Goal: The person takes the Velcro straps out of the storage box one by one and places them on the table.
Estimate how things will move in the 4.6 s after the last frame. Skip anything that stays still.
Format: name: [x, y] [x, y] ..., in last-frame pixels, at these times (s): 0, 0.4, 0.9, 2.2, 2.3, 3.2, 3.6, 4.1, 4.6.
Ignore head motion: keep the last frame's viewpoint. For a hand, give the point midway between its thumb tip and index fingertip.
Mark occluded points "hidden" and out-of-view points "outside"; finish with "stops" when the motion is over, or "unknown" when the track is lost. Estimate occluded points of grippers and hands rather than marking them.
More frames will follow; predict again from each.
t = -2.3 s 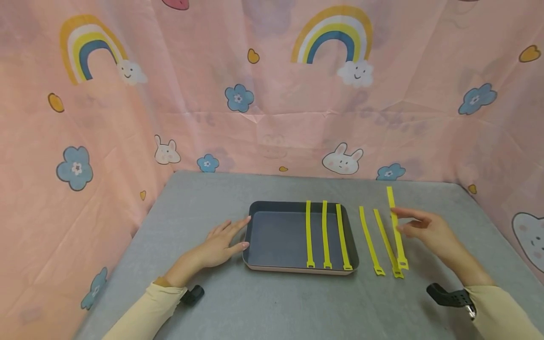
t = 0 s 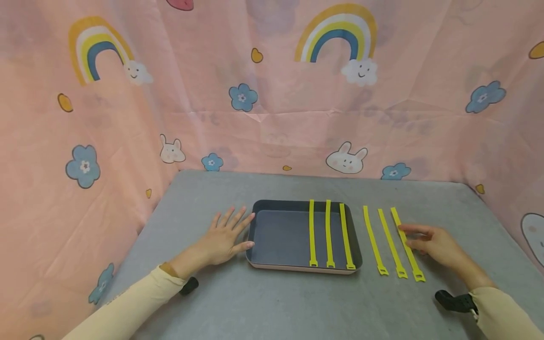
right hand: [406, 234] [404, 234] [405, 234] [405, 236] [405, 236] [383, 223] [365, 222] [340, 222] [324, 223]

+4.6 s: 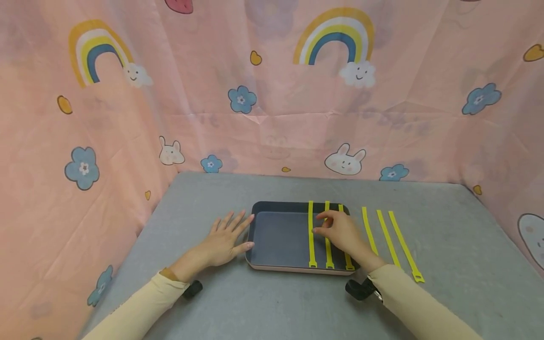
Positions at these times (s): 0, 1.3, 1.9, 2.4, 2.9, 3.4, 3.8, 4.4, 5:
right hand: [323, 224] [317, 227] [316, 225] [314, 226] [311, 222] [312, 218] [318, 221] [317, 221] [316, 225]

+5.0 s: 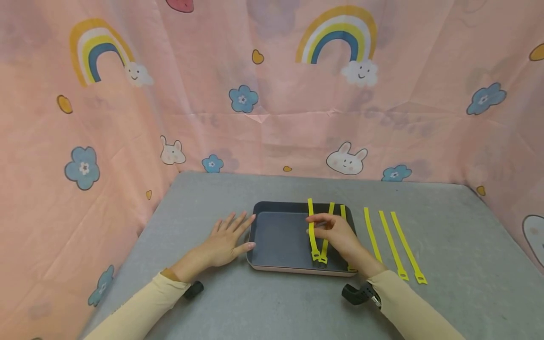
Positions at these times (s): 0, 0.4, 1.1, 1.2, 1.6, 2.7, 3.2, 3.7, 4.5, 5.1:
yellow Velcro strap: [312, 230] [312, 224] [306, 221] [304, 221] [303, 222] [303, 224] [321, 207] [346, 212] [394, 214] [423, 225]
yellow Velcro strap: [327, 234] [327, 234] [327, 234] [327, 234] [327, 234] [318, 268] [320, 267] [316, 267] stops
right hand: [317, 225] [317, 227] [313, 224] [312, 224] [311, 225] [311, 226] [331, 209] [355, 207] [398, 211] [427, 219]

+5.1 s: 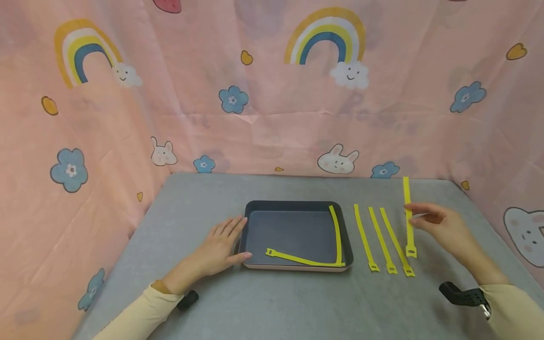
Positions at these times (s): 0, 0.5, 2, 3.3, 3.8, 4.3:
yellow Velcro strap: [409, 217] [413, 235] [410, 242] stops
yellow Velcro strap: [304, 262] [304, 262] [304, 262] [304, 261] [289, 253] [288, 253]
yellow Velcro strap: [337, 235] [337, 235] [337, 235] [337, 235] [329, 235] [325, 235]
right hand: [413, 212] [414, 228] [407, 230] [346, 221] [340, 220] [331, 229]

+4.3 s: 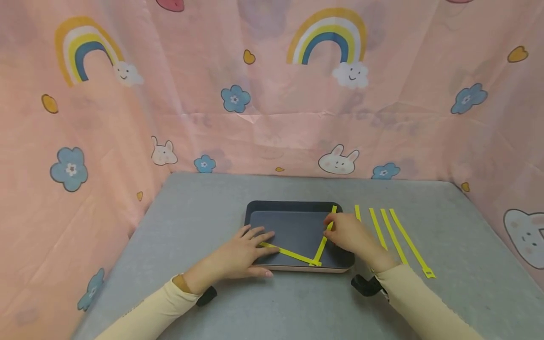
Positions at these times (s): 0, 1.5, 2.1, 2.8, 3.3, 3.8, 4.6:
yellow Velcro strap: [289, 253] [289, 252] [287, 248] [286, 245] [294, 243] [298, 245] [298, 251]
yellow Velcro strap: [326, 236] [325, 231] [335, 221] [339, 211] [355, 211] [332, 223] [326, 225]
left hand: [283, 261] [282, 261] [282, 261] [281, 260] [282, 259] [297, 259] [300, 260]
right hand: [331, 229] [328, 225] [339, 215] [345, 208] [358, 210] [337, 221] [332, 223]

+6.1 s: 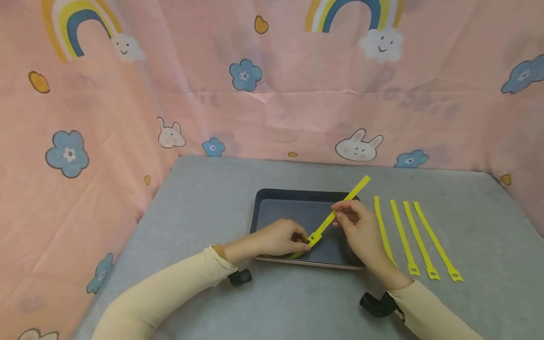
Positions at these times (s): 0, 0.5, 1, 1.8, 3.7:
yellow Velcro strap: [297, 254] [299, 239] [301, 242] [287, 244] [293, 245]
yellow Velcro strap: [338, 210] [345, 236] [347, 245] [340, 248] [384, 197]
left hand: [315, 246] [311, 238] [309, 240] [302, 231] [294, 251]
right hand: [340, 210] [330, 227] [315, 237] [330, 228] [378, 194]

